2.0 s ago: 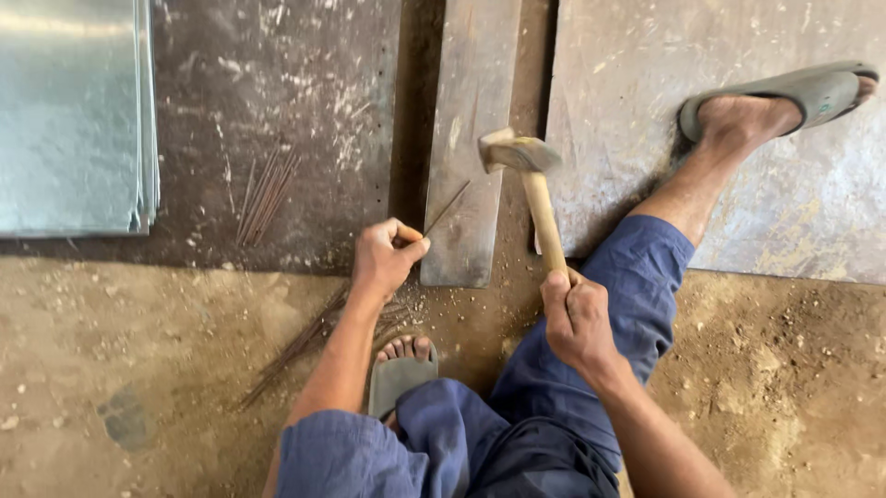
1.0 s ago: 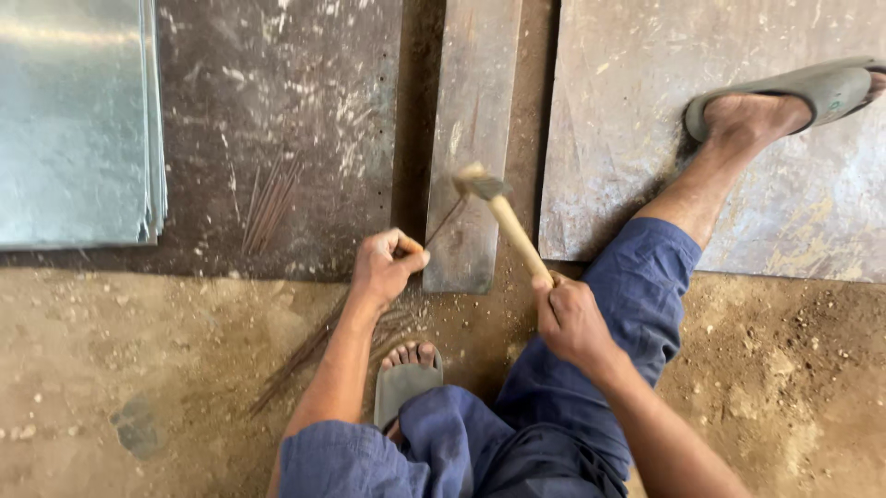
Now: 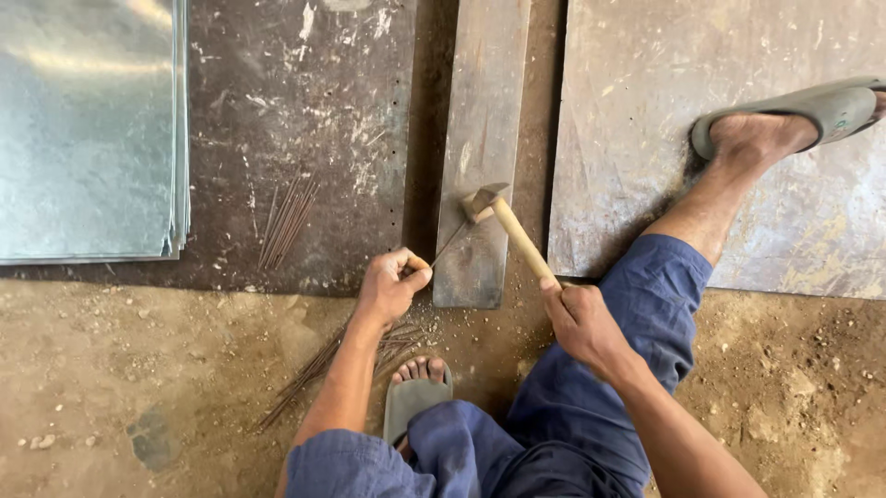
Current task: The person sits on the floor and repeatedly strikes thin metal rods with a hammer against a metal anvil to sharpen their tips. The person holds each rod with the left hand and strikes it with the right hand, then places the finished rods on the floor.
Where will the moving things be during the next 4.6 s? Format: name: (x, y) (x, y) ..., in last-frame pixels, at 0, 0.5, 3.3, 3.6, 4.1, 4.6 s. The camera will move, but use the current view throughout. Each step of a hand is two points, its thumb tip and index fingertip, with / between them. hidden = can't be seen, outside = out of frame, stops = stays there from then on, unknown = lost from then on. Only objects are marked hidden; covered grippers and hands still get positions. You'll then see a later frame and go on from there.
wooden-handled hammer: (515, 231) (516, 243) hidden (517, 252) (525, 224) (492, 250)
left hand: (429, 275)/(427, 273) (427, 271)/(426, 273) (401, 254)/(396, 251) (432, 254)/(428, 255) stops

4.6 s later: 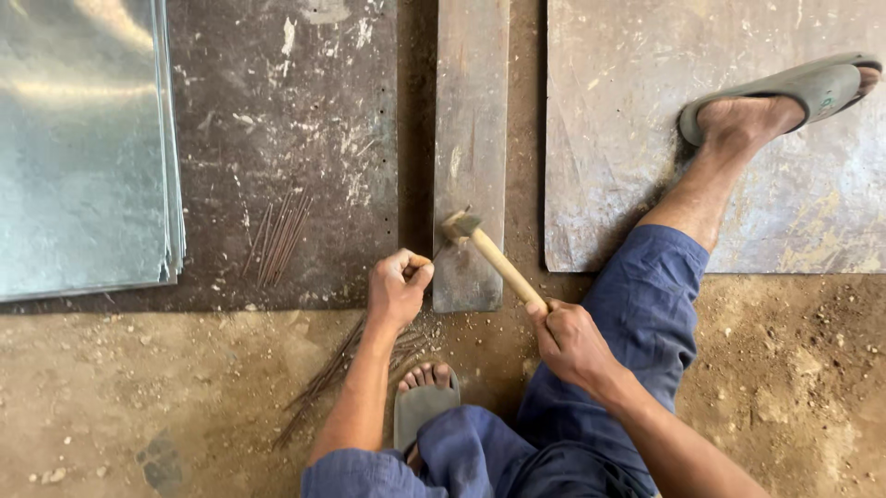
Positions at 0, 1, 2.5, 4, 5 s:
wooden-handled hammer: (494, 257) (521, 227) (535, 243) (509, 274) (498, 280)
left hand: (429, 267)/(428, 267) (432, 274)/(427, 273) (427, 289)/(424, 288) (426, 275)/(426, 276) (479, 302)/(478, 290)
right hand: (529, 316)/(549, 342) (553, 292)/(565, 324) (558, 300)/(564, 331) (541, 316)/(558, 340) (489, 317)/(486, 313)

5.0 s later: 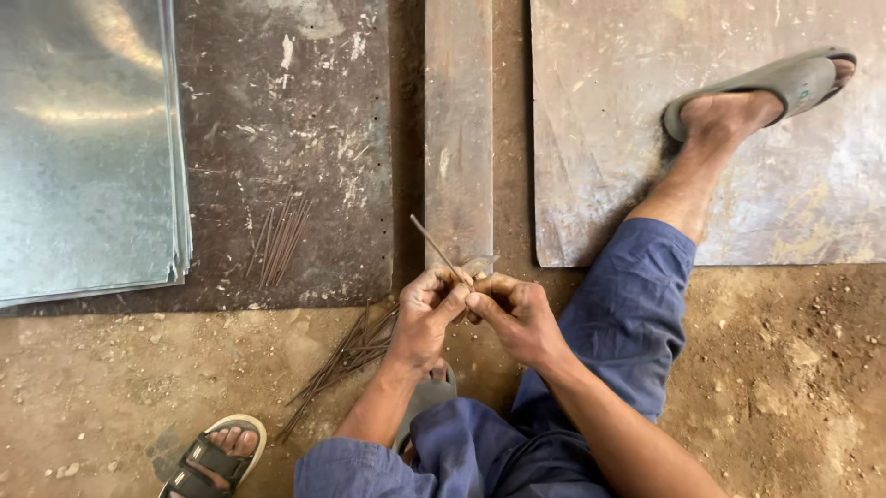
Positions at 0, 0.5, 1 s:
wooden-handled hammer: (480, 267) (480, 267) (504, 294)
thin rusty metal rod: (435, 246) (479, 306) (441, 237)
left hand: (462, 287)/(463, 277) (451, 326)/(454, 320) (427, 266)/(422, 266)
right hand: (474, 302)/(471, 300) (511, 288)/(522, 289) (518, 347)/(533, 366)

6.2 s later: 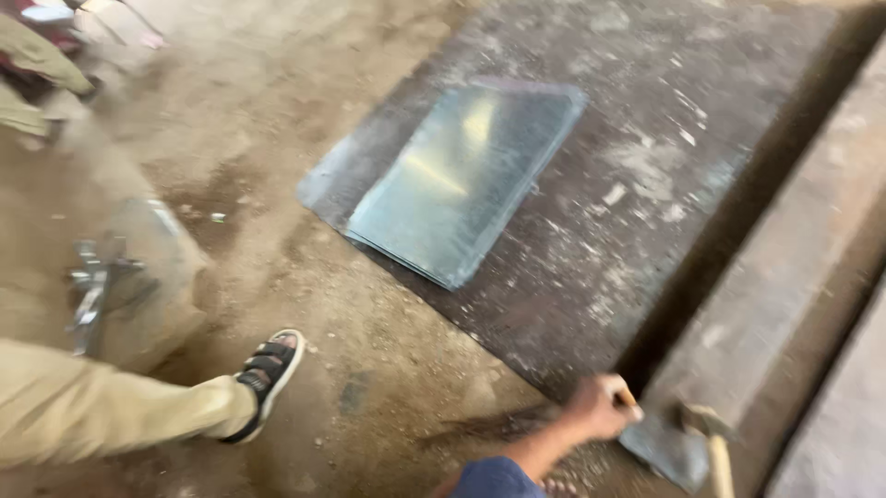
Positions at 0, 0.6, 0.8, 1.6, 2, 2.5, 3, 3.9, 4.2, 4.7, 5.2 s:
wooden-handled hammer: (718, 457) (735, 428) (781, 452) (781, 435) (750, 460) (716, 449) (743, 429) (765, 478) (767, 476) (758, 458) (758, 470)
left hand: (656, 411)/(638, 398) (651, 427)/(640, 421) (649, 429)/(640, 425) (643, 428)/(633, 426) (641, 423)/(636, 422) (638, 417)/(635, 418) (639, 412)/(632, 419) (505, 397)/(504, 381) (487, 439)/(483, 433) (561, 413)/(567, 400) (641, 418)/(638, 413)
right hand: (665, 443)/(669, 475) outside outside outside outside outside outside outside outside outside/(708, 494) outside

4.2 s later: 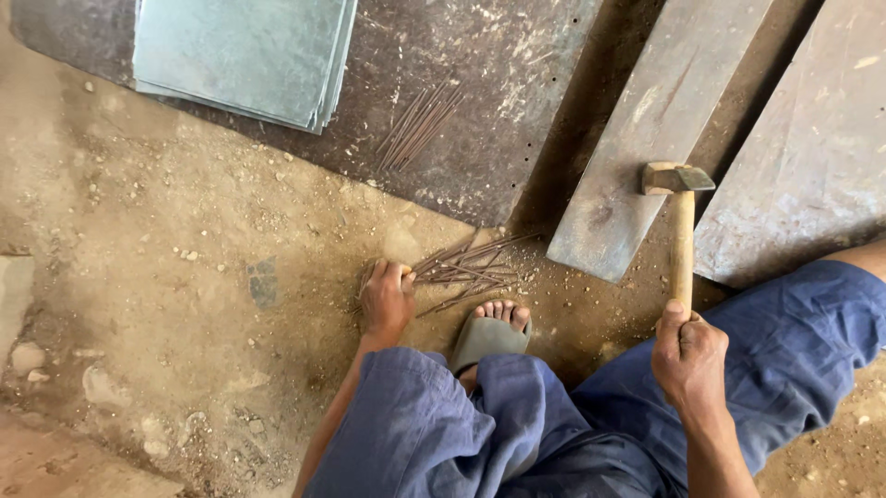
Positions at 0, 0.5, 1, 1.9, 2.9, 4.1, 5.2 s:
wooden-handled hammer: (682, 227) (676, 225) (716, 226) (699, 227) (708, 219) (704, 222) (744, 241)
thin rusty metal rod: hidden hidden (598, 184) (585, 197) (584, 202) (574, 204) (585, 195)
left hand: (412, 275)/(407, 271) (480, 228)/(484, 212) (562, 208)/(559, 203) (559, 215)/(556, 210) (554, 228)/(551, 222) (545, 229)/(541, 225) (548, 213)/(547, 214)
right hand: (670, 299)/(664, 334) (632, 276)/(629, 262) (671, 300)/(659, 332) (672, 310)/(666, 330) (669, 302)/(672, 337) (662, 303)/(668, 342) (694, 300)/(678, 306)

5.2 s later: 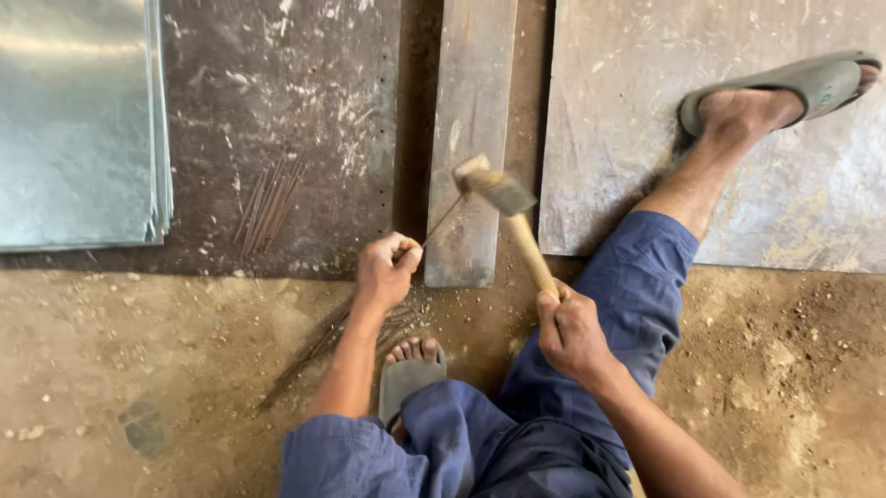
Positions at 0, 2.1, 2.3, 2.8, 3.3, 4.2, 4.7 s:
wooden-handled hammer: (519, 230) (453, 296) (453, 296) (502, 235) (492, 216) (494, 215) (488, 209)
left hand: (416, 247)/(416, 249) (453, 292)/(455, 284) (453, 297)/(453, 289) (424, 240)/(416, 241) (425, 241)/(417, 243) (430, 246)/(420, 248) (430, 250)/(419, 252)

